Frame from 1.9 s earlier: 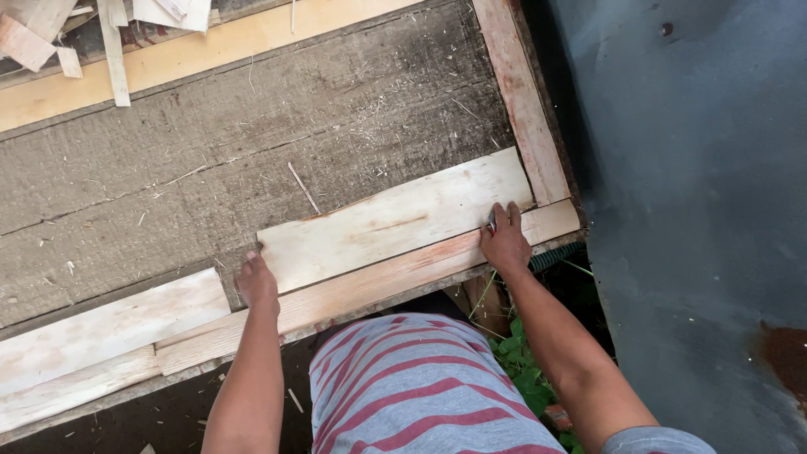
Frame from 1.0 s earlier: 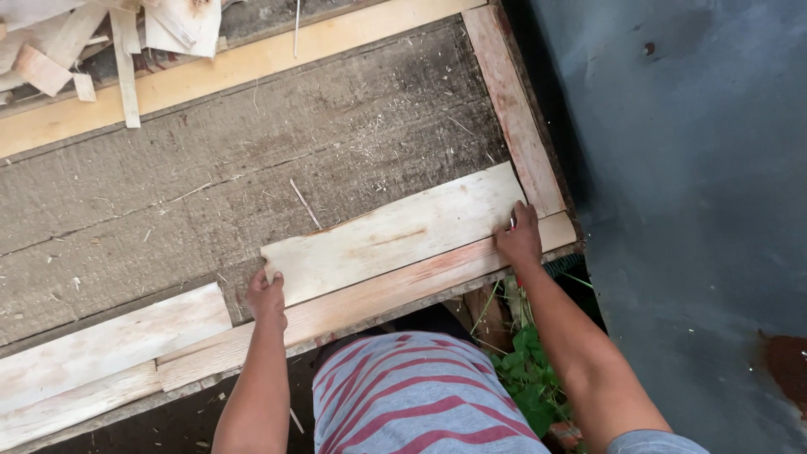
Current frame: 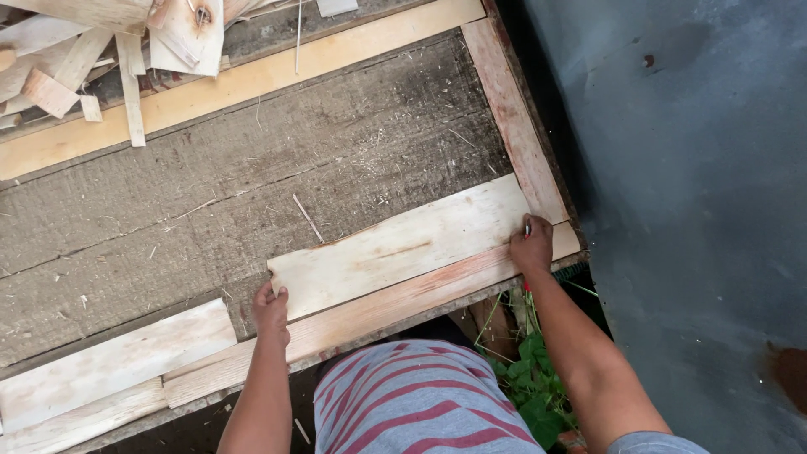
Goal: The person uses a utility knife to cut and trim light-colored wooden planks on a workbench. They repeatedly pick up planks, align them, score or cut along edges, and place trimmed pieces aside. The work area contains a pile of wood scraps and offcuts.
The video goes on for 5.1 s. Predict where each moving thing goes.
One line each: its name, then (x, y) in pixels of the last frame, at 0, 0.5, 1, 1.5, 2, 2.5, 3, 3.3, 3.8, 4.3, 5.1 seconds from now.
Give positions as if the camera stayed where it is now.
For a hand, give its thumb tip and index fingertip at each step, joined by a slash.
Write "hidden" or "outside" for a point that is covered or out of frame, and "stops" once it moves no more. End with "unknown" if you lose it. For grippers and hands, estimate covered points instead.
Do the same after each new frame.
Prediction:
red utility knife: (527, 259) (504, 260) (485, 256) (489, 254) (474, 248) (442, 247) (443, 246) (449, 246) (400, 227) (315, 225) (304, 151)
thin wooden stick: (309, 218) (309, 218) (309, 218) (309, 218) (309, 218) (309, 218) (309, 218) (309, 218) (309, 218) (302, 216) (270, 116)
left hand: (283, 288)/(269, 285) (289, 288)/(264, 289) (286, 300)/(272, 292) (291, 303)/(278, 295) (320, 293)/(296, 260) (337, 296)/(316, 253) (335, 294)/(314, 252) (335, 293)/(314, 250) (322, 277)/(302, 249) (291, 249)/(275, 227) (279, 206)/(253, 188)
right hand: (517, 234)/(527, 218) (501, 262)/(510, 239) (484, 262)/(491, 234) (485, 262)/(491, 233) (464, 255)/(478, 228) (431, 257)/(455, 220) (433, 256)/(457, 220) (442, 255)/(460, 220) (391, 237)/(401, 232) (315, 233)/(325, 228) (273, 121)/(275, 135)

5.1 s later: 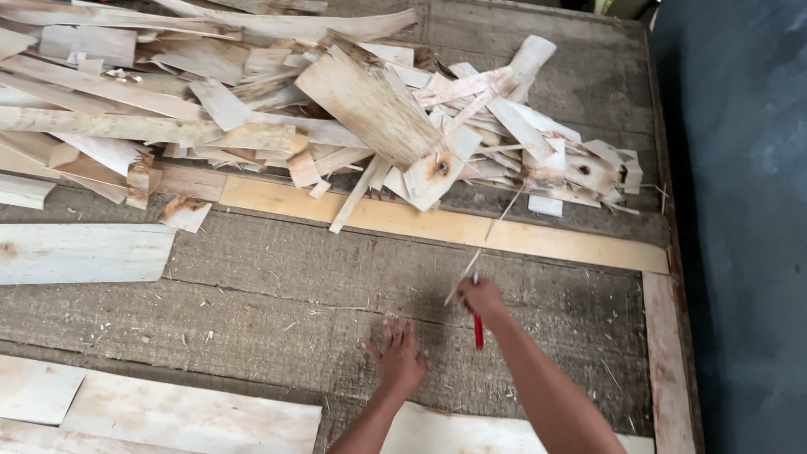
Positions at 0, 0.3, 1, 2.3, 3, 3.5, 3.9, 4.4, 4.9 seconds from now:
short tan veneer plank: (368, 107) (368, 107) (389, 137) (417, 327) (447, 362) (503, 372) (543, 377) (561, 385) (563, 384)
red utility knife: (478, 322) (453, 229) (434, 251) (511, 404) (543, 431) outside outside outside outside
left hand: (426, 354)/(409, 321) (407, 318)/(388, 291) (401, 325)/(385, 300) (341, 344)/(332, 327) (361, 376)/(364, 368) (420, 380)/(420, 371) (462, 389)/(462, 378) (479, 394)/(478, 382) (481, 396)/(477, 383)
right hand: (464, 282)/(459, 294) (442, 186)/(446, 187) (421, 214)/(426, 220) (493, 363)/(499, 359) (528, 389)/(533, 379) (586, 418)/(590, 403) (638, 423)/(636, 405) (660, 428)/(653, 410) (663, 433)/(655, 413)

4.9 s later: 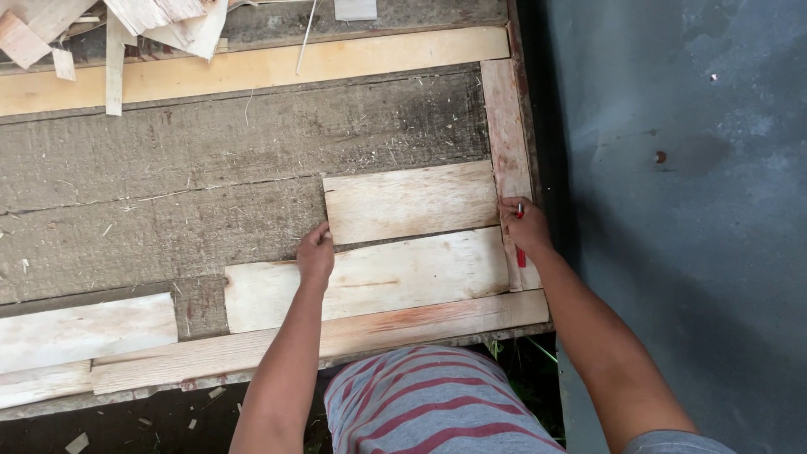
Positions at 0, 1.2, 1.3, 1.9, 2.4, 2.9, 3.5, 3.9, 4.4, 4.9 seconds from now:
red utility knife: (521, 243) (520, 244) (519, 244) (519, 247) (517, 247) (495, 206) (509, 228) (504, 227) (473, 204) (399, 176)
left hand: (328, 235)/(328, 225) (331, 237)/(330, 224) (331, 237)/(330, 224) (327, 237)/(326, 225) (334, 238)/(330, 227) (395, 226)/(376, 190) (403, 230)/(389, 187) (386, 232)/(381, 190) (369, 223)/(363, 193) (253, 197)/(252, 181)
right hand: (507, 217)/(502, 203) (507, 220)/(504, 202) (507, 221)/(504, 203) (507, 223)/(504, 204) (505, 219)/(505, 205) (488, 208)/(494, 182) (473, 218)/(486, 186) (473, 217)/(487, 185) (476, 213)/(491, 179) (389, 183)/(402, 161)

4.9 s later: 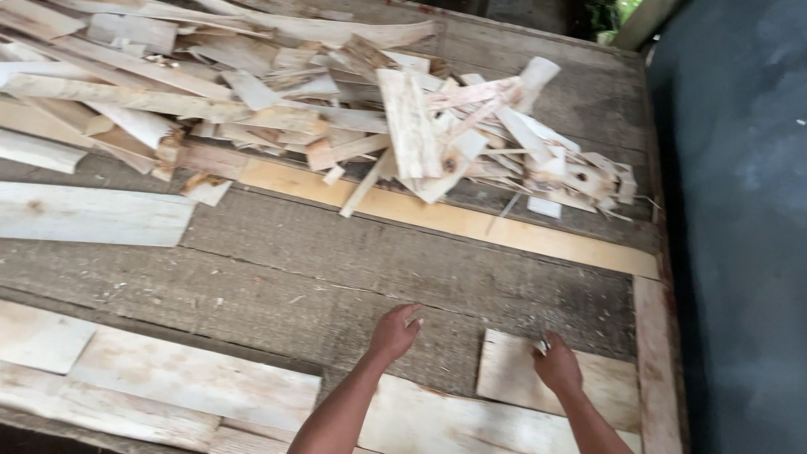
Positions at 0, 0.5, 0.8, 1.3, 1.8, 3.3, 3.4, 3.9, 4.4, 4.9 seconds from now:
long whitish veneer plank with a knot: (76, 213) (76, 213) (76, 213) (76, 213) (76, 213) (76, 213) (76, 213) (76, 213) (76, 213) (43, 217)
red utility knife: (543, 347) (409, 264) (359, 205) (336, 148) (333, 162) (443, 339) (432, 361) (314, 343) (201, 280) (192, 273)
long narrow veneer strip: (164, 103) (164, 103) (164, 103) (164, 103) (179, 102) (365, 154) stops
left hand: (421, 321)/(421, 306) (328, 243)/(327, 235) (308, 204)/(306, 198) (311, 204)/(308, 198) (312, 206)/(308, 200) (311, 324)/(310, 315) (301, 333)/(299, 324) (195, 297)/(195, 292) (125, 241)/(127, 249) (145, 247)/(153, 253)
right hand: (535, 350)/(547, 334) (395, 228)/(404, 225) (343, 166)/(359, 156) (321, 144)/(327, 138) (310, 145)/(320, 121) (438, 293)/(435, 293) (425, 314)/(423, 314) (296, 301)/(302, 304) (185, 246)/(198, 247) (175, 247)/(184, 249)

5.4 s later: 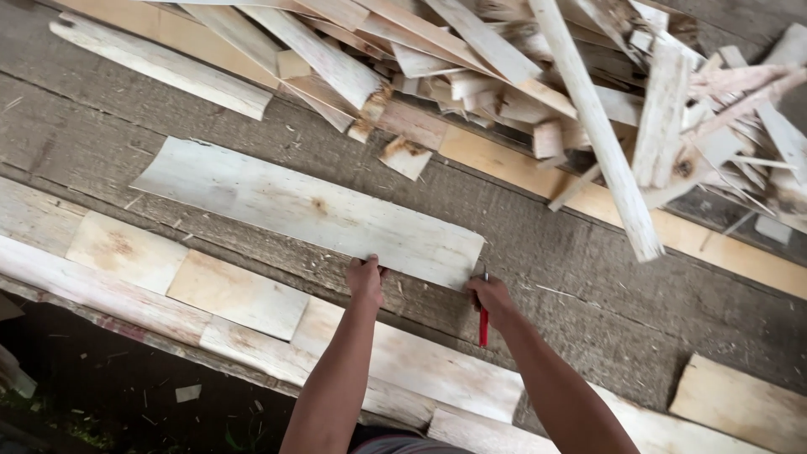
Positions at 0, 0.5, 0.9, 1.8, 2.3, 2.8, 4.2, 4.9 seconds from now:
long whitish veneer plank with a knot: (313, 211) (403, 259) (481, 297) (501, 304) stops
red utility knife: (484, 317) (576, 387) (649, 420) (664, 427) (659, 409) (648, 344) (630, 400) (627, 328)
left hand: (374, 256)/(371, 255) (471, 321)/(462, 314) (557, 354)/(550, 349) (632, 376)/(647, 331) (633, 378)/(648, 334) (631, 364)/(640, 328) (617, 338)/(625, 312) (611, 335)/(627, 311)
right hand: (468, 285)/(467, 286) (567, 353)/(567, 350) (647, 379)/(646, 376) (667, 401)/(655, 393) (658, 396)/(652, 389) (646, 366)/(641, 360) (628, 425)/(626, 420) (624, 351)/(625, 348)

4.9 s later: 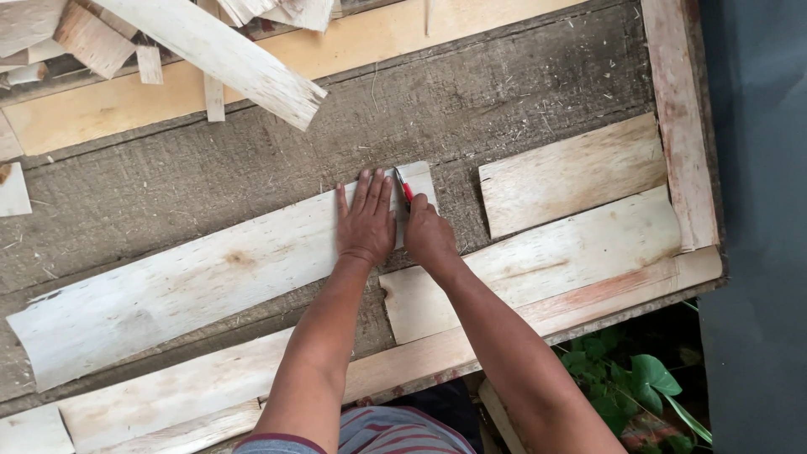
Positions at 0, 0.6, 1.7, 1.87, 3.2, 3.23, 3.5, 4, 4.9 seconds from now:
red utility knife: (406, 192) (406, 191) (424, 241) (428, 254) (410, 194) (410, 195) (411, 193) (425, 229) (440, 267)
right hand: (413, 220)/(417, 213) (412, 221)/(415, 214) (429, 273)/(434, 261) (433, 286)/(438, 274) (409, 224)/(418, 216) (409, 225)/(418, 216) (412, 223)/(420, 214) (428, 259)/(434, 252) (446, 295)/(448, 288)

